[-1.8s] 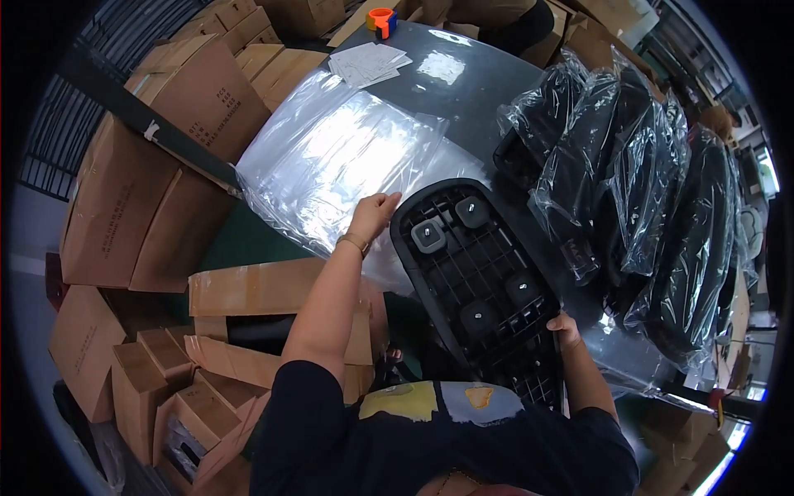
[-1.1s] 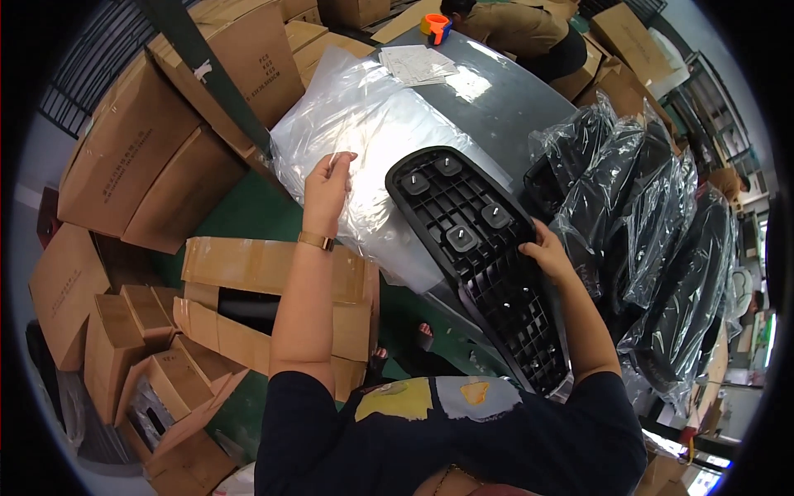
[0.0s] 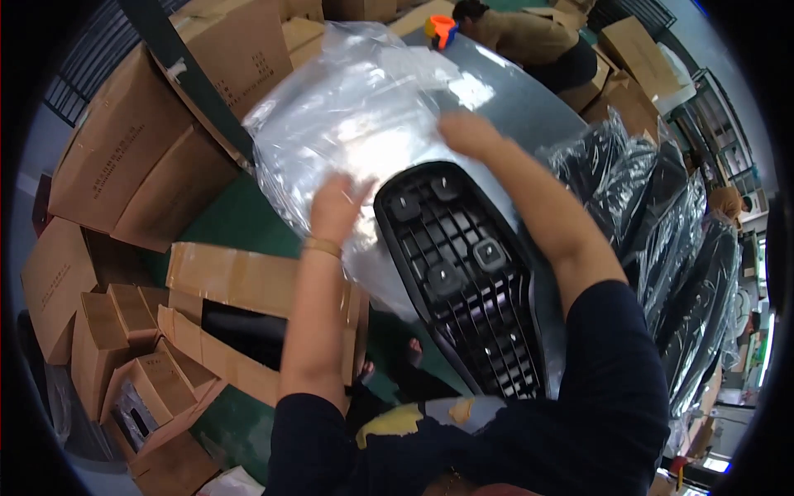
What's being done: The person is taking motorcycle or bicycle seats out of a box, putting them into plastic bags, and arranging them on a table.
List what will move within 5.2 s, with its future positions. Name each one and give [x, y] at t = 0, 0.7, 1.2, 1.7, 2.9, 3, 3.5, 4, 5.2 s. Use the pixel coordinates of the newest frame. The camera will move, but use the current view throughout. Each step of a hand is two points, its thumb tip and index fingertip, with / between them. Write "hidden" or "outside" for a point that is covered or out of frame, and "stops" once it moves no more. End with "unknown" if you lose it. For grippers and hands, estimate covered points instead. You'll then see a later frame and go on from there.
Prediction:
long black bike seat: [462, 275] [462, 275] [462, 275] [468, 256] [445, 166] [440, 192] [479, 254] [484, 188] hidden
clear plastic bag: [354, 124] [374, 129] [436, 248] [467, 257] [437, 175] [436, 200] [484, 247] [478, 184] hidden
left hand: [362, 181]/[347, 189] [400, 171]/[387, 157] [398, 378]/[414, 362] [445, 391]/[466, 373] outside [371, 26]/[419, 12] [467, 21]/outside outside [295, 384]/[294, 379]
right hand: [434, 132]/[447, 132] [486, 131]/[495, 143] [492, 368]/[487, 354] [462, 385]/[458, 363] [496, 390]/[513, 326] [502, 405]/[484, 342] [510, 424]/[523, 381] [522, 358]/[512, 328] [305, 375]/[296, 365]

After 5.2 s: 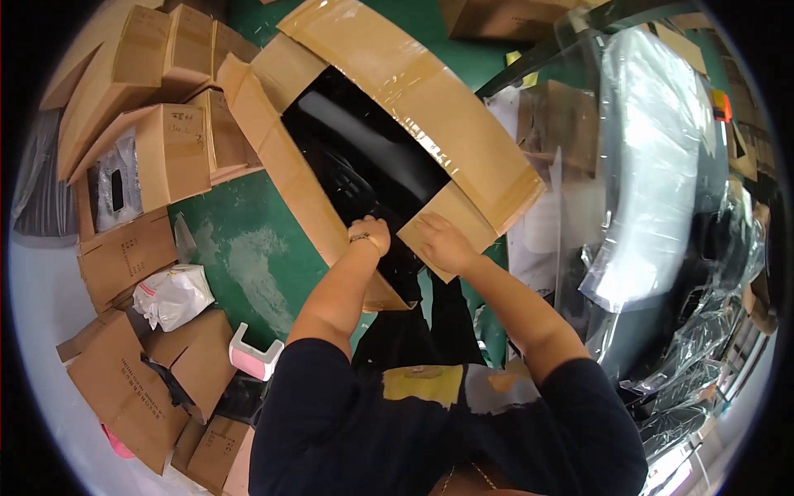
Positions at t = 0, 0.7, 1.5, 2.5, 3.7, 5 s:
long black bike seat: [341, 198] [346, 203] [516, 121] [584, 296] [608, 355] [686, 321]
long cardboard box with flaps: [372, 149] [397, 152] [408, 140] stops
left hand: [378, 233]/[375, 224] [375, 217]/[376, 217] [348, 104]/[386, 55] [625, 198]/[631, 203] [631, 247]/[627, 238] [668, 257]/[664, 255]
right hand: [420, 241]/[416, 222] [469, 297]/[473, 285] [495, 362]/[562, 323] [599, 414]/[636, 420] [596, 412]/[599, 383] [670, 278]/[676, 259]

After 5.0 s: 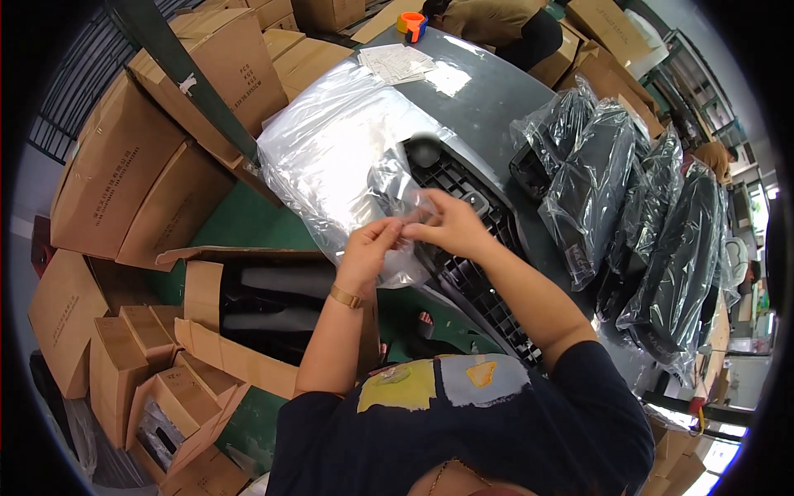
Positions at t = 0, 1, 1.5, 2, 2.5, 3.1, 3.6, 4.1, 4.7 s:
long black bike seat: [469, 242] [469, 242] [469, 242] [469, 242] [485, 196] [482, 112] stops
clear plastic bag: [354, 174] [358, 114] [344, 130] [449, 190] [496, 186] [489, 101] stops
long black bike seat: [273, 317] [273, 317] [273, 317] [273, 317] [273, 317] [278, 331] [275, 338] [168, 288] [212, 357]
left hand: [390, 223]/[399, 221] [353, 161]/[346, 159] [382, 151]/[365, 146] [431, 245]/[438, 217] [518, 307]/[532, 292] [333, 337]/[331, 320] [312, 344]/[312, 327] [135, 332]/[117, 309] [109, 323]/[107, 311]
right hand: [416, 226]/[419, 203] [416, 110]/[423, 103] [443, 123]/[457, 131] [509, 265]/[502, 261] [497, 300]/[482, 289] [399, 299]/[395, 290] [400, 347]/[398, 340] [356, 353]/[348, 334] [363, 268]/[348, 264]

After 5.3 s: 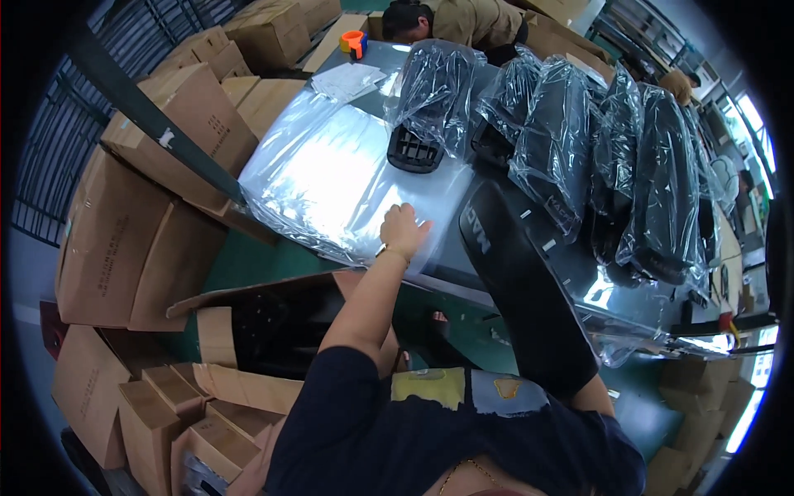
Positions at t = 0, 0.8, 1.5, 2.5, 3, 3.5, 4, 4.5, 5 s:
long black bike seat: [527, 291] [497, 255] [499, 245] [463, 237] [439, 220] [418, 218] stops
clear plastic bag: [341, 174] [331, 175] [333, 178] [268, 175] [294, 161] [299, 161] [319, 167] [297, 163] [309, 159]
left hand: [427, 224]/[411, 215] [411, 208]/[395, 206] [402, 205]/[392, 204] [193, 221]/[197, 217] [303, 197]/[309, 200] [323, 221]/[315, 225] [319, 252]/[309, 248] [253, 231]/[262, 229] [328, 222]/[329, 231]
right hand: [505, 301]/[489, 294] [542, 275]/[529, 281] [541, 269]/[531, 274] [499, 237]/[499, 243] [463, 188]/[466, 163] [338, 189]/[329, 179] [374, 113]/[376, 112] [334, 113]/[339, 119] [370, 155]/[376, 152]

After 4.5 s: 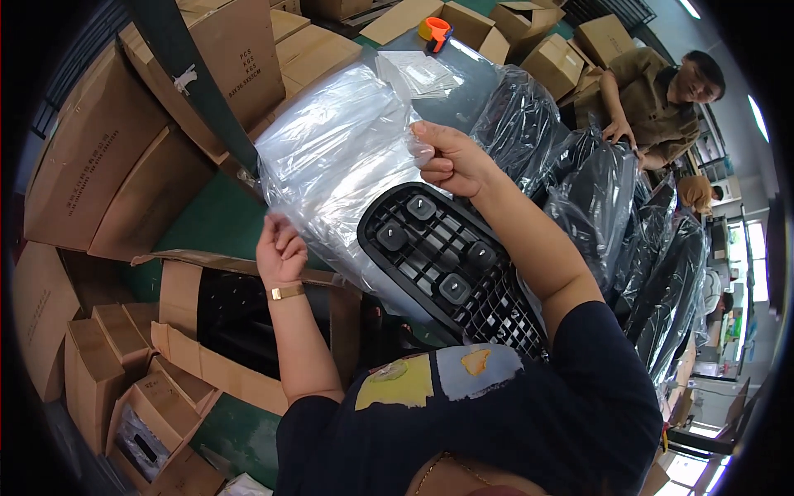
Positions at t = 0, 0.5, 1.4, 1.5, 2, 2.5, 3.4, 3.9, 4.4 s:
long black bike seat: [457, 270] [457, 270] [457, 270] [457, 270] [436, 252] [454, 269] [527, 234] [317, 24] [472, 116]
clear plastic bag: [341, 155] [351, 149] [344, 130] [342, 135] [396, 163] [424, 191] [541, 193] [370, 35] [478, 118]
left hand: [260, 216]/[273, 218] [353, 236]/[349, 243] [363, 194]/[341, 178] [358, 200]/[341, 184] [381, 234]/[383, 214] [438, 253]/[442, 237] [476, 231]/[470, 153] [265, 15]/outside outside
right hand: [422, 128]/[424, 137] [420, 172]/[426, 169] [417, 121]/[426, 125] [417, 122]/[424, 127] [502, 333]/[502, 329] [504, 358]/[500, 325] [545, 252]/[501, 249] [495, 269]/[529, 196] [471, 266]/[511, 174]

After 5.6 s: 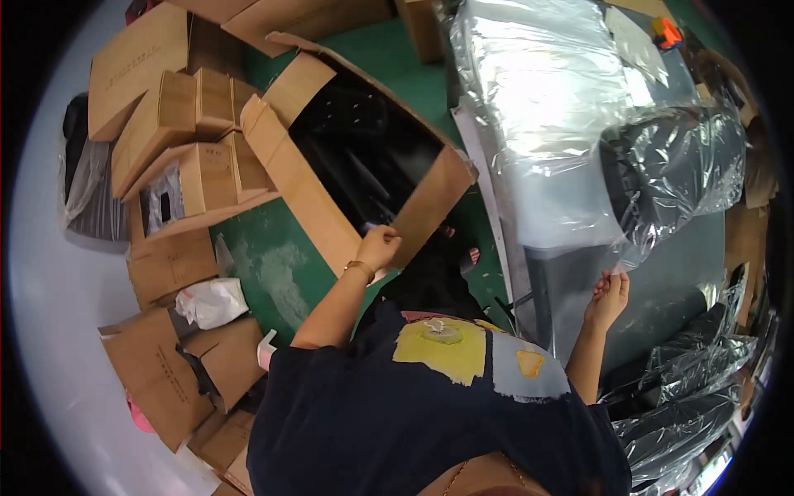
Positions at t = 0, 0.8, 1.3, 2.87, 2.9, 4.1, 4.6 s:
long black bike seat: [354, 112] [347, 113] [328, 144] [302, 426] [299, 423] outside outside
left hand: [401, 237]/[397, 234] [376, 128]/[388, 126] [380, 189]/[381, 178] [339, 332]/[364, 346] [353, 339]/[373, 353] [447, 376]/[440, 370] [400, 357]/[402, 349]
right hand: [617, 271]/[617, 264] [497, 331]/[501, 325] [387, 180]/[406, 154] [285, 419]/[307, 421] [280, 411]/[305, 414] [286, 463]/[289, 464] [327, 482]/[327, 487]

